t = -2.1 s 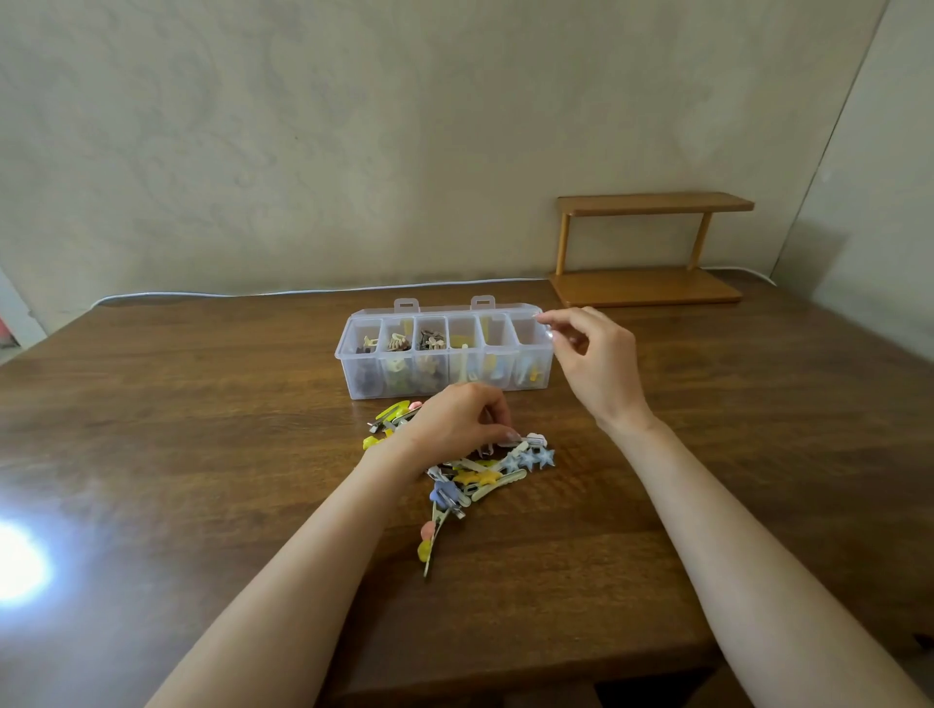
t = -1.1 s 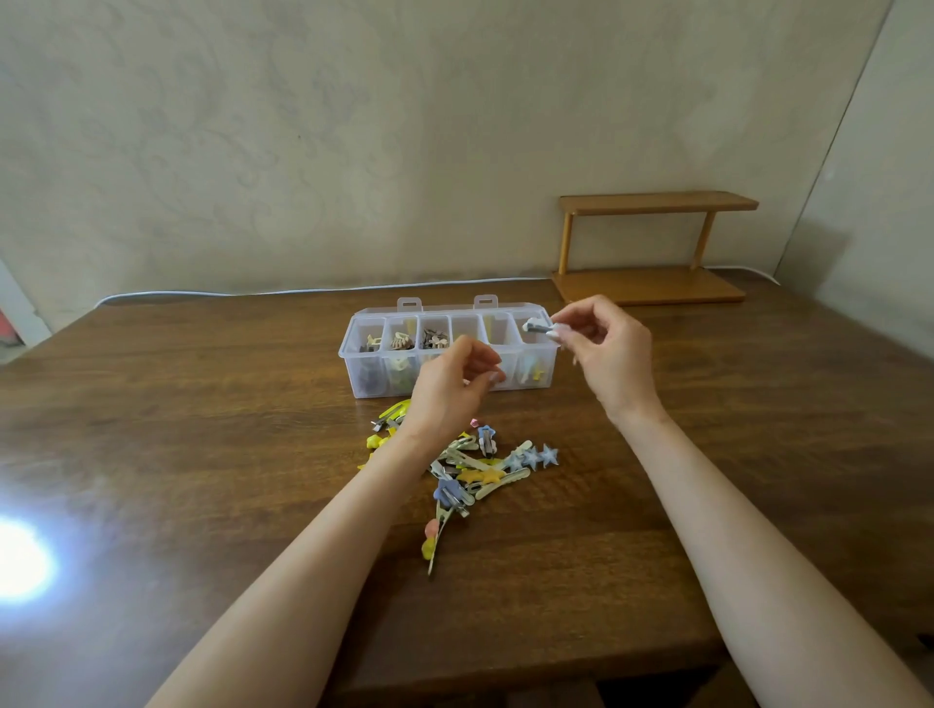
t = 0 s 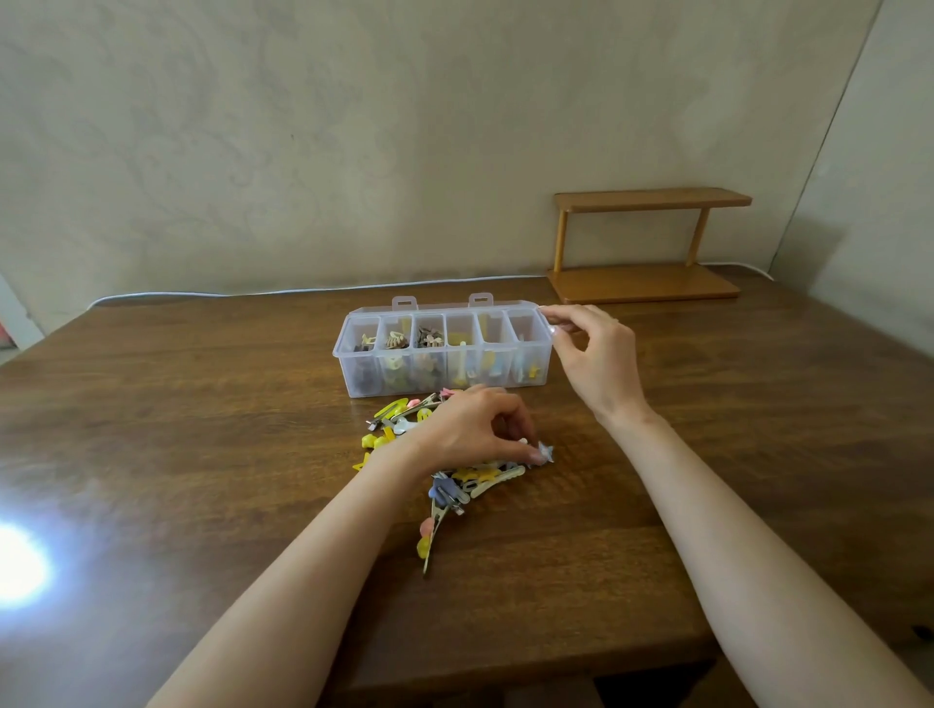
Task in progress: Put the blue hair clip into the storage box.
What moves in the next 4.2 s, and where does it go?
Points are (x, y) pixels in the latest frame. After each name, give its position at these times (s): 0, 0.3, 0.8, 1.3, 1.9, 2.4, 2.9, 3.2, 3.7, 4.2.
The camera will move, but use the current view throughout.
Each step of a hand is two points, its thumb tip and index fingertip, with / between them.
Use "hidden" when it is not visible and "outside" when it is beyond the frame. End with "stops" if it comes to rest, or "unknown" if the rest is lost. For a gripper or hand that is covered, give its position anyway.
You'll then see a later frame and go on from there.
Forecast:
blue star hair clip: (539, 454) (531, 444) (509, 364) (486, 365) (543, 323) hidden hidden hidden hidden hidden
long pale green hair clip: hidden hidden (497, 448) (497, 448) (497, 448) (497, 448) (494, 454) (490, 428) (492, 396) (501, 357)
left hand: (547, 455)/(532, 438) (541, 451)/(530, 438) (510, 382)/(498, 374) (484, 367)/(482, 356) (504, 375)/(488, 367) (517, 426)/(504, 418) (523, 438)/(508, 430) (519, 398)/(506, 399) (509, 374)/(492, 357) (497, 369)/(490, 372)
right hand: (559, 326)/(545, 305) (555, 326)/(541, 311) (515, 348)/(507, 345) (501, 379)/(502, 363) (543, 325)/(553, 317) (546, 326)/(542, 311) (541, 329)/(534, 325) (533, 338)/(519, 334) (500, 367)/(502, 361) (511, 359)/(513, 346)

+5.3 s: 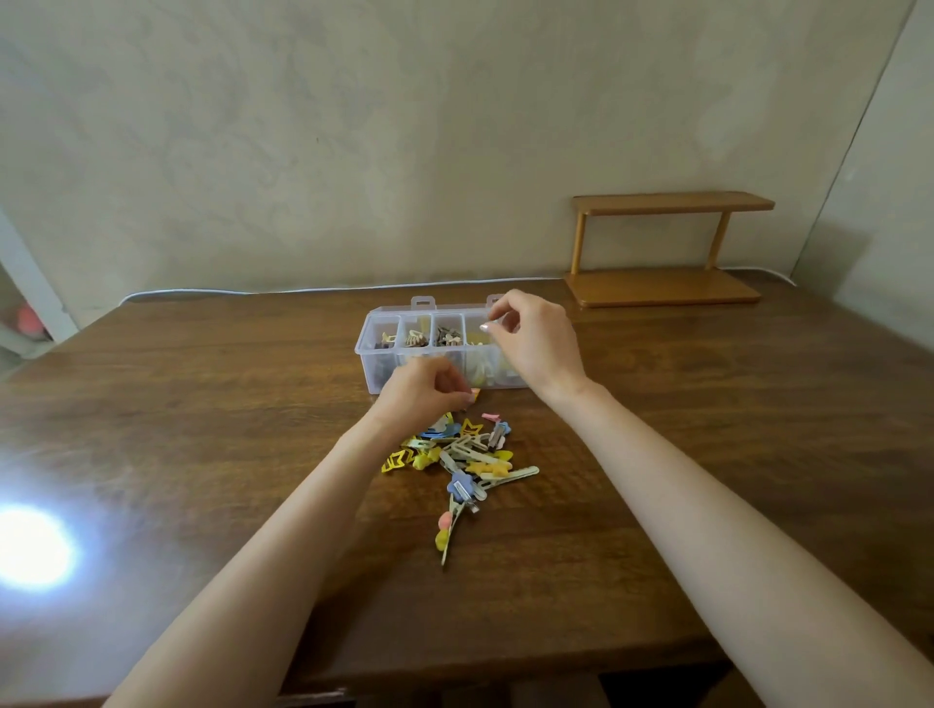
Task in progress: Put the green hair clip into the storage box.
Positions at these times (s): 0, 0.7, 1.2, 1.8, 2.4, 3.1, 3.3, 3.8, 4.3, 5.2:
hair clip with solid yellow stars: (489, 469) (512, 465) (520, 442) (524, 450) (524, 450) (547, 427) (558, 359) (557, 328) hidden hidden
long pale green hair clip: (511, 476) (511, 476) (511, 476) (511, 476) (511, 476) (511, 476) (517, 462) (512, 406) (479, 350) hidden
small blue metal hair clip: (499, 434) (509, 430) (517, 426) (511, 423) (523, 417) stops
left hand: (473, 395)/(467, 393) (521, 481)/(516, 456) (520, 446)/(515, 436) (501, 461)/(497, 437) (520, 445)/(513, 430) (516, 480)/(494, 454) (516, 469)/(497, 455) (512, 413)/(497, 409) (472, 358)/(463, 356) (448, 335)/(465, 328)
right hand: (488, 322)/(489, 317) (520, 352)/(513, 352) (519, 354)/(512, 354) (520, 357)/(510, 357) (517, 356)/(509, 358) (523, 445)/(526, 423) (537, 361)/(550, 347) (574, 325)/(568, 315) (583, 348)/(559, 333) (572, 365)/(552, 326)

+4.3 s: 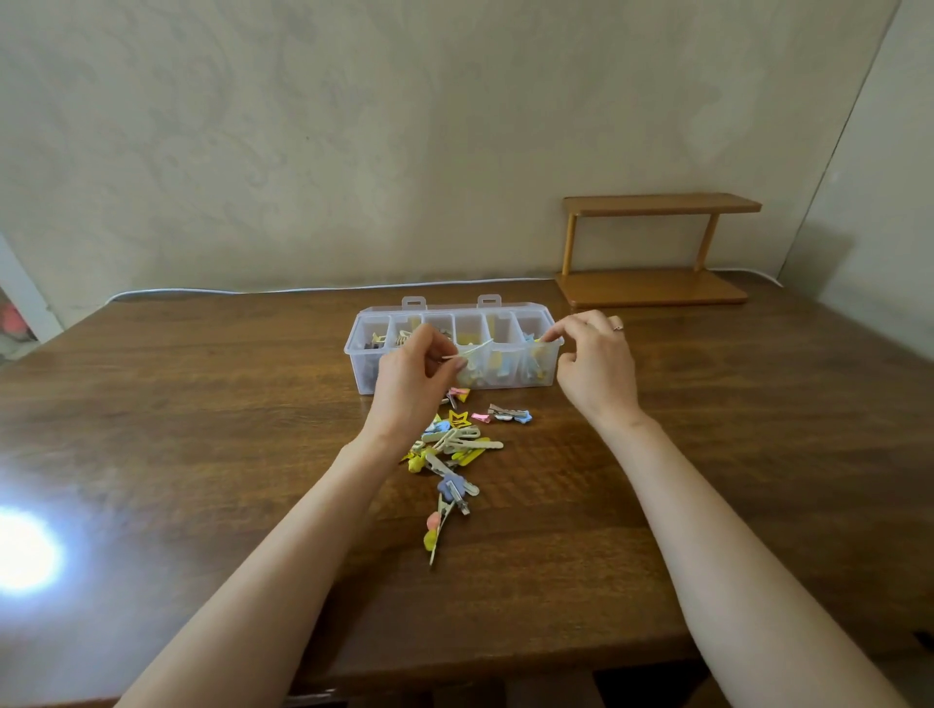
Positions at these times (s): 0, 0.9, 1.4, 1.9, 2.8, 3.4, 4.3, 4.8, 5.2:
small blue metal hair clip: (511, 415) (511, 415) (510, 412) (472, 324) hidden hidden hidden hidden hidden
left hand: (462, 359)/(453, 356) (439, 335)/(455, 328) (501, 400)/(491, 390) (460, 331)/(453, 324) (448, 333)/(449, 325) (433, 356)/(436, 344) (429, 364)/(434, 354) (433, 364)/(436, 356) (458, 398)/(453, 394)
right hand: (573, 348)/(549, 334) (562, 365)/(542, 326) (573, 341)/(543, 334) (572, 338)/(546, 335) (568, 335)/(541, 336) (470, 324)/(472, 320) (467, 331)/(480, 319) (469, 322)/(479, 310) (478, 317)/(478, 323)

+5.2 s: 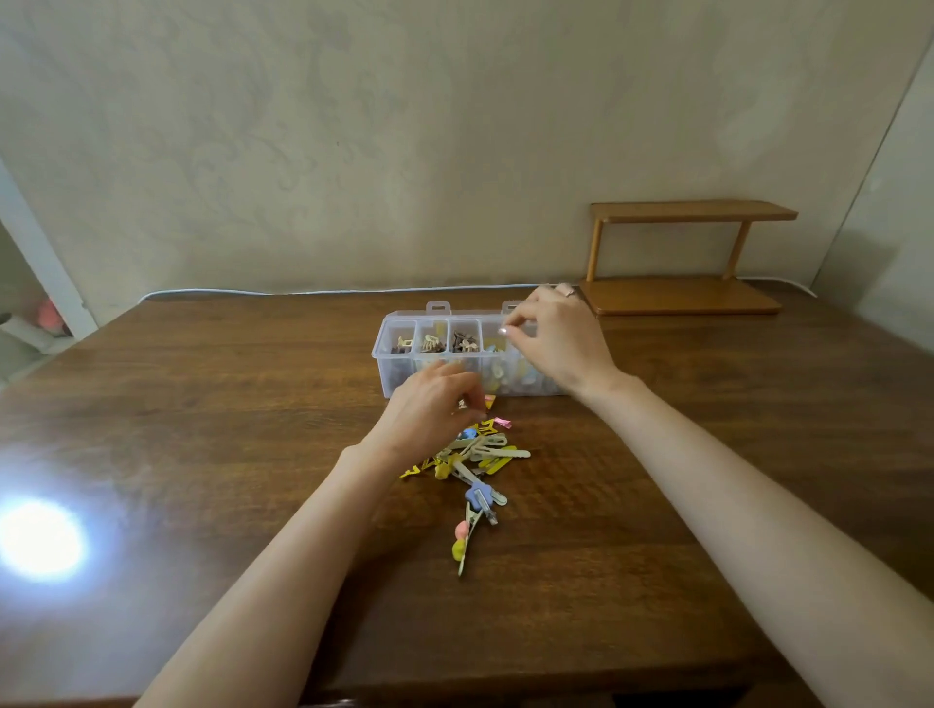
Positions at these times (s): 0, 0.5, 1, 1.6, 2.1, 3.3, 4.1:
pale green slotted hair clip: (486, 441) (478, 439) (510, 386) (504, 334) hidden hidden hidden
long pale green hair clip: (506, 453) (506, 453) (506, 453) (506, 453) (506, 453) (485, 351) hidden
left hand: (485, 405)/(480, 401) (463, 426)/(463, 423) (466, 411)/(466, 405) (481, 421)/(476, 408) (483, 425)/(479, 414) (470, 356)/(461, 354) (475, 351)/(486, 338)
right hand: (506, 323)/(505, 330) (495, 432)/(494, 426) (520, 386)/(515, 383) (518, 318)/(512, 317) (497, 335)/(494, 341) (527, 362)/(519, 364) (495, 436)/(488, 424)

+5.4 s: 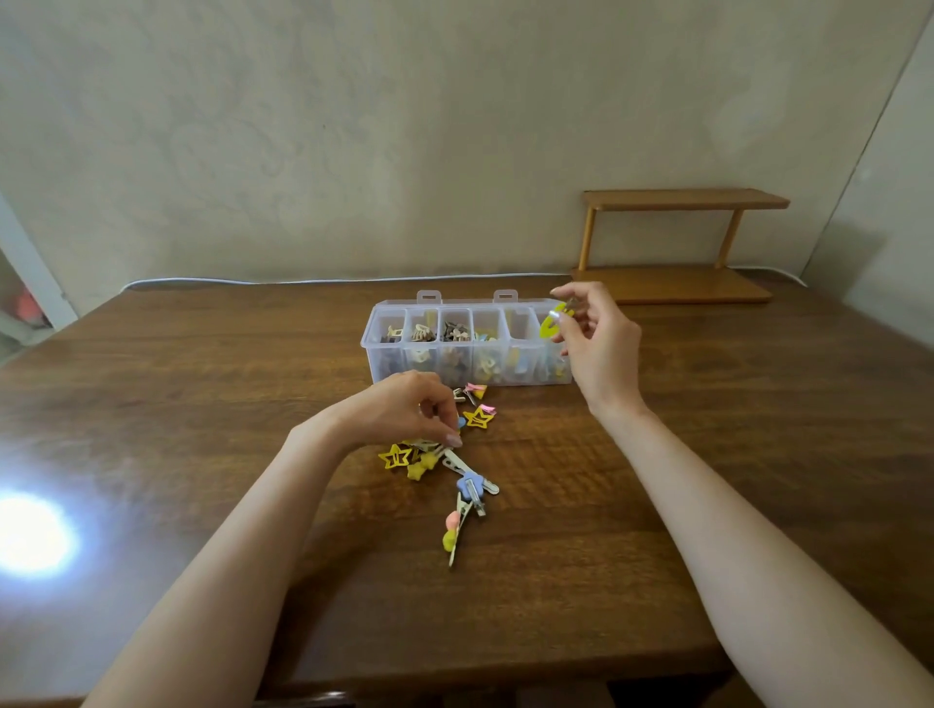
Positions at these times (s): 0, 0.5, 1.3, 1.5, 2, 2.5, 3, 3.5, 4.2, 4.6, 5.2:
hair clip with yellow balls: (426, 461) (444, 439) (486, 398) (483, 381) (504, 315) hidden hidden hidden hidden hidden hidden
hair clip with yellow balls: hidden hidden (407, 440) (407, 440) (407, 440) (407, 440) (407, 440) (411, 438) (493, 335) (496, 323) (486, 333)
left hand: (464, 441)/(453, 430) (474, 408)/(466, 408) (468, 366)/(471, 370) (468, 363)/(468, 365) (457, 444)/(444, 432) (454, 443)/(446, 433) (455, 421)/(449, 422) (428, 388)/(428, 387) (431, 404)/(428, 401) (445, 418)/(438, 411) (457, 423)/(473, 415)
right hand: (560, 315)/(556, 294) (541, 323)/(523, 298) (481, 385)/(467, 359) (493, 365)/(489, 357) (527, 320)/(518, 310) (483, 309)/(490, 316) (489, 326)/(484, 333) (423, 446)/(438, 428) (519, 330)/(516, 325) (516, 314)/(514, 314) (490, 314)/(495, 325)

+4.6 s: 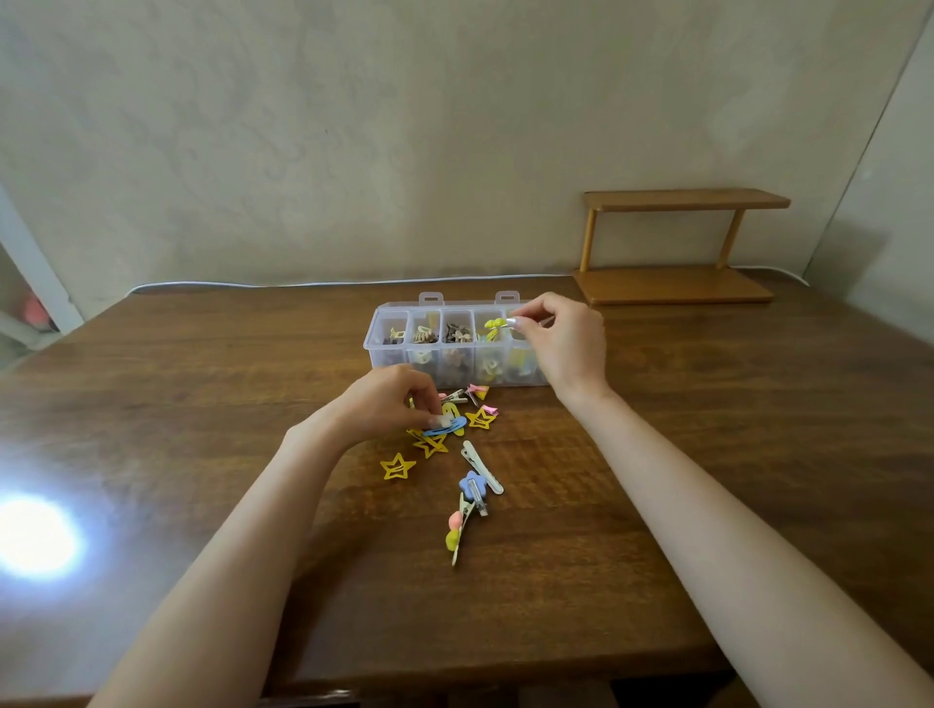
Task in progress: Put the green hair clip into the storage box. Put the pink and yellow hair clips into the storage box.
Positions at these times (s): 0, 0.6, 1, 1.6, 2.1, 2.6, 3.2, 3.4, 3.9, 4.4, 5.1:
long pale green hair clip: (483, 467) (483, 467) (489, 461) (472, 325) hidden hidden hidden hidden hidden hidden hidden
yellow hollow star snap clip: (479, 419) (479, 419) (479, 419) (479, 419) (479, 419) (479, 419) (479, 419) (479, 419) (479, 419) (477, 420) (534, 320)
pink and yellow triangular hair clip: (477, 391) (477, 391) (477, 391) (477, 391) (477, 391) (477, 391) (491, 397) (495, 399) (506, 404) (512, 404) (519, 404)
long hair clip with pink and yellow balls: (450, 397) (450, 397) (450, 397) (450, 397) (450, 397) (450, 397) (450, 397) (448, 398) (473, 401) (467, 401) (477, 400)
left hand: (448, 419)/(441, 412) (459, 424)/(475, 416) (477, 454)/(478, 441) (450, 322)/(450, 322) (489, 318)/(485, 320) (482, 324)/(478, 306) (450, 362)/(441, 363) (441, 384)/(436, 376) (461, 406)/(466, 393) (449, 395)/(456, 385) (451, 400)/(452, 392)
right hand: (517, 315)/(516, 315) (492, 315)/(497, 326) (517, 321)/(510, 320) (538, 309)/(528, 311) (536, 310)/(524, 314) (519, 321)/(510, 323) (479, 395)/(478, 391) (483, 397)/(490, 397) (506, 400)/(505, 398) (478, 427)/(477, 405) (546, 319)/(547, 322)

